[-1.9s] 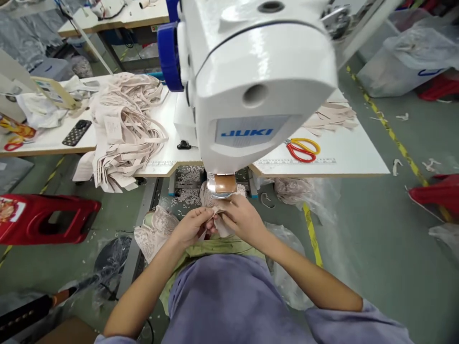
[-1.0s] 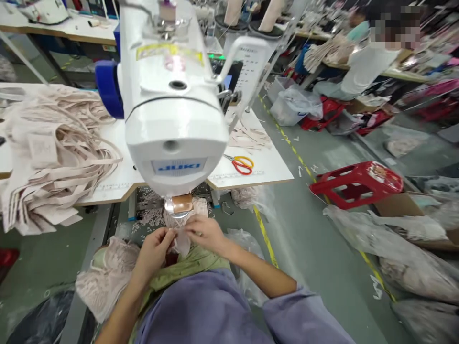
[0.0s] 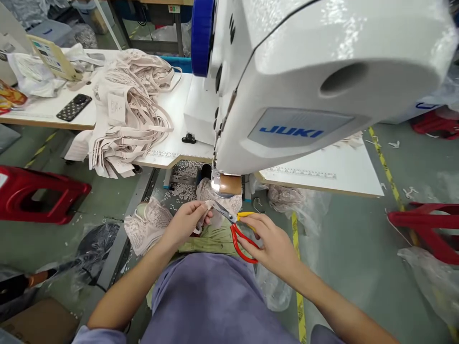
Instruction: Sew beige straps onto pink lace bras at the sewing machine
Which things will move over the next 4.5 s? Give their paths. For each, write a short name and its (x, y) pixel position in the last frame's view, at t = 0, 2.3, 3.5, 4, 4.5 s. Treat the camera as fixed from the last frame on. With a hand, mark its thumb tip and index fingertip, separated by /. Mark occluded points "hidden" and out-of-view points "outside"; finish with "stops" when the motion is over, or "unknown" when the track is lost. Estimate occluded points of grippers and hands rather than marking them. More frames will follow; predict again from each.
pink lace bra: (215, 206) (220, 215) (212, 191) stops
left hand: (211, 204)/(212, 217) (218, 231)/(217, 211) (219, 208)/(222, 182) (217, 206)/(223, 181) (215, 206)/(217, 180)
right hand: (241, 235)/(238, 222) (244, 202)/(241, 206) unknown

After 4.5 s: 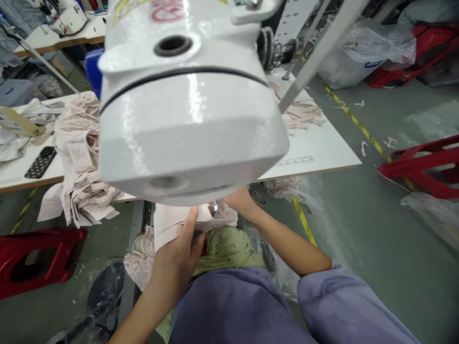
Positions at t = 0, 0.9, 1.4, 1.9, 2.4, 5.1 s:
pink lace bra: (192, 219) (188, 213) (200, 206) (225, 226) (220, 230) (215, 206)
pink lace bra: (141, 258) (141, 258) (141, 258) (141, 258) (141, 258) (168, 268)
left hand: (201, 235)/(196, 206) (206, 232)/(197, 201) (209, 233)/(190, 202) (234, 285)/(241, 259) (219, 267)/(223, 274) (162, 253)/(157, 248)

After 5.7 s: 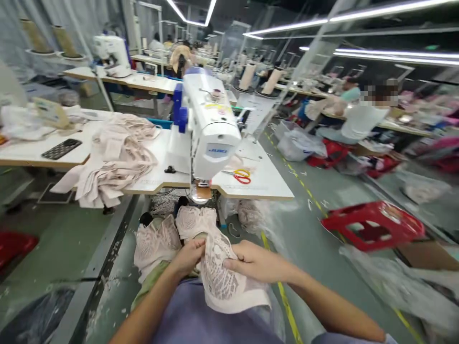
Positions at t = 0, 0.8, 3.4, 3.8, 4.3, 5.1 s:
pink lace bra: (226, 275) (233, 216) (216, 188) (215, 186) (216, 186) (220, 183)
left hand: (211, 239)/(212, 249) (216, 216)/(217, 211) (208, 198)/(212, 197) (206, 192)/(211, 192) (206, 191)/(211, 193) (198, 196)/(201, 195)
right hand: (225, 268)/(236, 274) (245, 150)/(243, 155) unknown

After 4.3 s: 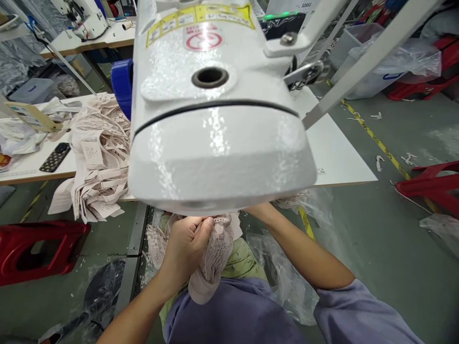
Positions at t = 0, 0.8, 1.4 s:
pink lace bra: (215, 251) (215, 239) (220, 237)
left hand: (209, 219)/(218, 215) (197, 227)/(203, 220) (204, 226)/(209, 221)

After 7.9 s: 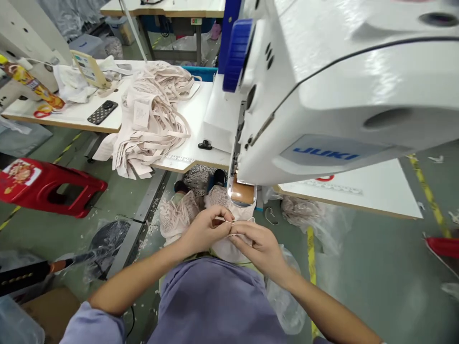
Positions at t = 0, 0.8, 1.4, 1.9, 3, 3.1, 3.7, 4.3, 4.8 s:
pink lace bra: (229, 239) (239, 230) (248, 230) (247, 230) (243, 212) (242, 210) (259, 210) (267, 207) (265, 207)
beige strap: (232, 227) (240, 219) (262, 219) (256, 217) (247, 191) (247, 191) hidden hidden hidden
left hand: (229, 224)/(231, 225) (233, 214)/(235, 218) (243, 221)/(247, 221) (244, 214)/(235, 221) (216, 193)/(239, 193) (218, 192)/(238, 193) (235, 197)/(244, 189) (234, 197)/(240, 193) (230, 197)/(238, 189)
right hand: (232, 235)/(229, 237) (244, 220)/(238, 224) (254, 219)/(250, 225) (253, 216)/(247, 216) (257, 198)/(248, 191) (254, 200)/(253, 187) (261, 186)/(254, 189) (261, 181)/(250, 172) (261, 182)/(253, 168)

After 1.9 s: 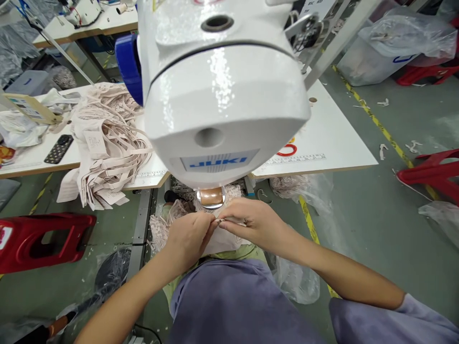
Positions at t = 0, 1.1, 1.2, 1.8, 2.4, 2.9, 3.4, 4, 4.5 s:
pink lace bra: (221, 237) (215, 219) (214, 217) (229, 212) (235, 207) (233, 207) (224, 209) (194, 252) (199, 236)
beige strap: (227, 221) (214, 196) (214, 196) hidden hidden hidden hidden (175, 225) (185, 219)
left hand: (215, 222)/(211, 230) (186, 207)/(208, 200) (187, 205)/(207, 200) (203, 207)/(210, 195) (203, 206)/(209, 200) (201, 207)/(206, 196) (194, 202)/(194, 202) (165, 234)/(172, 239) (181, 221)/(187, 225)
right hand: (222, 222)/(218, 222) (223, 201)/(214, 196) (222, 203)/(218, 190) (226, 187)/(220, 192) (223, 183)/(211, 177) (223, 184)/(213, 172) (225, 189)/(223, 178) (180, 263)/(176, 233) (188, 225)/(186, 222)

